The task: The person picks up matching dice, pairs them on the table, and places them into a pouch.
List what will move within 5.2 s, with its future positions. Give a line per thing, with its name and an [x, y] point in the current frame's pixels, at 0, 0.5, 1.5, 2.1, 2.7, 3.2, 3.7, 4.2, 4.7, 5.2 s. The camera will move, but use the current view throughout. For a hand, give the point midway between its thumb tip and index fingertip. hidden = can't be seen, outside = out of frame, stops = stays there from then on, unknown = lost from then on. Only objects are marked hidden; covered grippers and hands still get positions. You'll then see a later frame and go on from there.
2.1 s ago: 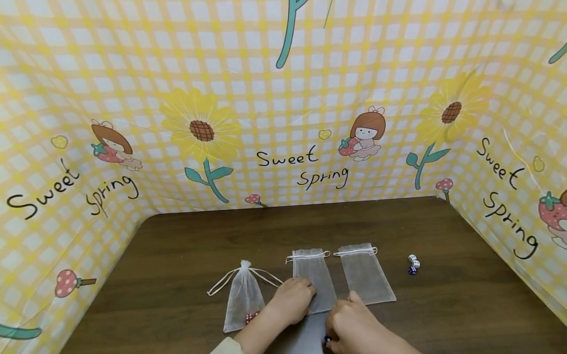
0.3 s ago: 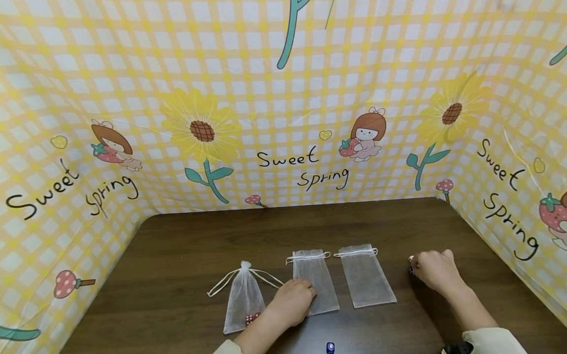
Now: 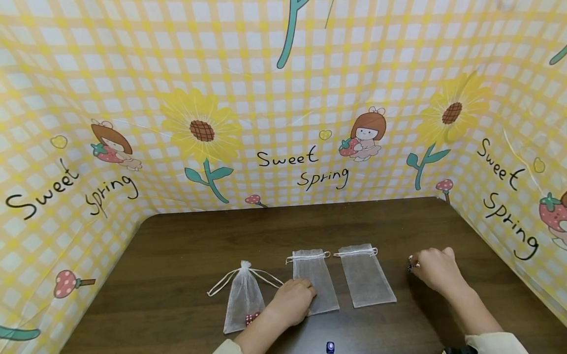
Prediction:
blue die: [411, 268] [380, 283] [340, 344] [338, 346] [341, 347] stops
sheer white drawstring pouch: [315, 280] [315, 280] [315, 280] [315, 280] [315, 280] [315, 280] [314, 279] [317, 279] [326, 275] [332, 287]
left hand: [301, 302] [301, 302] [301, 302] [301, 303] [300, 303] [300, 303] [298, 295] [301, 285] [316, 287] [325, 304]
right hand: [400, 268] [369, 283] [332, 343] [334, 342] [337, 340] [340, 335] [341, 332] [341, 312] [340, 285] [336, 271]

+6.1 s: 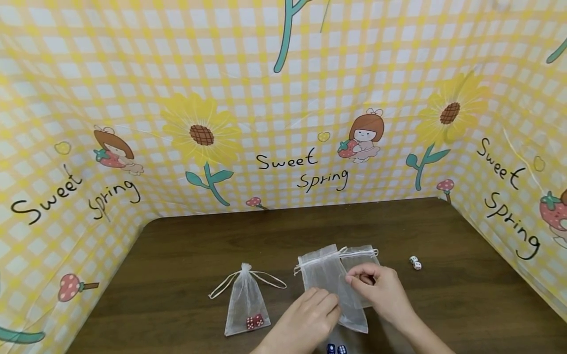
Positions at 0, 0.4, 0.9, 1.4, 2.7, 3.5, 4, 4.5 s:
blue die: [342, 349] [342, 349] [342, 349] [342, 349] [342, 349] [351, 317] [356, 297] [337, 284]
sheer white drawstring pouch: [331, 286] [334, 284] [342, 280] [340, 285] [323, 282] [317, 282] [320, 289] [325, 298]
left hand: [324, 308] [322, 307] [318, 295] [302, 265] [294, 275] [289, 276] [293, 281] [300, 292]
right hand: [336, 276] [340, 276] [346, 272] [349, 279] [334, 303] [332, 344] [338, 298] [322, 284]

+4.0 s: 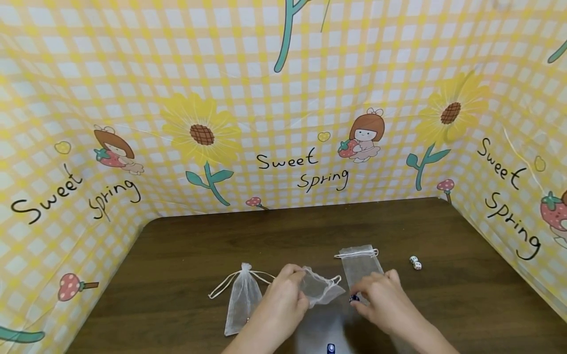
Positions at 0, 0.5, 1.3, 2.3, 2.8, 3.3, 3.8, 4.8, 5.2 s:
blue die: [331, 348] [331, 348] [331, 348] [335, 336] [336, 330] [347, 288] [333, 287] [323, 309] [322, 306]
blue die: [356, 297] [337, 284] hidden [310, 304] [311, 306] [313, 307] [318, 311] [319, 313] [327, 310]
left hand: [293, 281] [301, 292] [300, 287] [292, 283] [293, 283] [297, 285] [302, 289] stops
right hand: [338, 298] [322, 284] [323, 279] [320, 348] [326, 328] [335, 289] [320, 286] [326, 283] [329, 303]

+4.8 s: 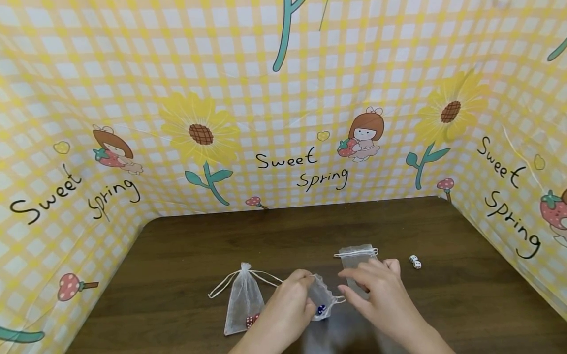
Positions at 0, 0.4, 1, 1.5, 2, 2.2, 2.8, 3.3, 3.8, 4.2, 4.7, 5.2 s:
blue die: [322, 309] [321, 305] [330, 306] [342, 336] [339, 318] [344, 330] [334, 319] [328, 304] [331, 309] [336, 311] [337, 307] [340, 313]
blue die: [318, 313] [326, 310] [338, 305] [352, 336] [349, 318] [354, 329] [343, 319] [337, 305] [339, 310] [344, 313] [345, 307] [349, 312]
sheer white drawstring pouch: [322, 298] [324, 298] [331, 295] [333, 307] [332, 301] [334, 307] [328, 301] [325, 293] [326, 293] [331, 295] [332, 293] [333, 298]
left hand: [300, 285] [304, 285] [310, 286] [303, 286] [299, 288] [297, 290] [289, 288] [282, 284] [276, 282] [275, 283] [274, 287] [273, 288]
right hand: [325, 283] [329, 302] [342, 286] [352, 282] [357, 277] [360, 277] [368, 273] [376, 270] [383, 268] stops

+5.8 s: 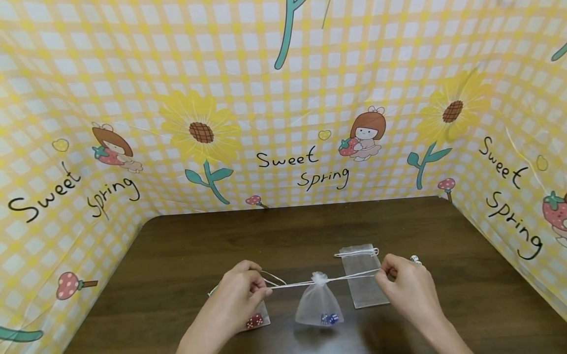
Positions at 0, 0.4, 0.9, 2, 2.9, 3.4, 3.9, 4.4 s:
blue die: [325, 319] [314, 309] [315, 312] [311, 307] stops
blue die: [333, 319] [321, 311] [322, 311] [318, 305] stops
sheer white drawstring pouch: [319, 302] [309, 296] [308, 292] stops
left hand: [260, 291] [255, 287] [256, 272] [263, 275] [268, 281] [293, 274] [344, 294] [347, 302]
right hand: [373, 274] [356, 269] [346, 257] [329, 272] [328, 284] [346, 274] [375, 265] [394, 265]

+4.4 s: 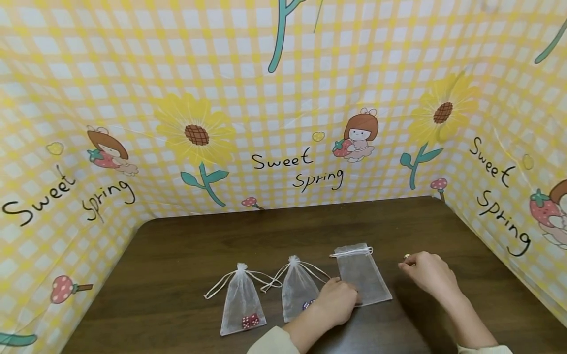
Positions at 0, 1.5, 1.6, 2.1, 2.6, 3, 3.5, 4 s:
white die: hidden [392, 286] [384, 299] [356, 346] stops
right hand: [388, 263] [382, 286] [376, 299] [351, 344] [350, 341] [374, 271] [393, 255] [397, 256]

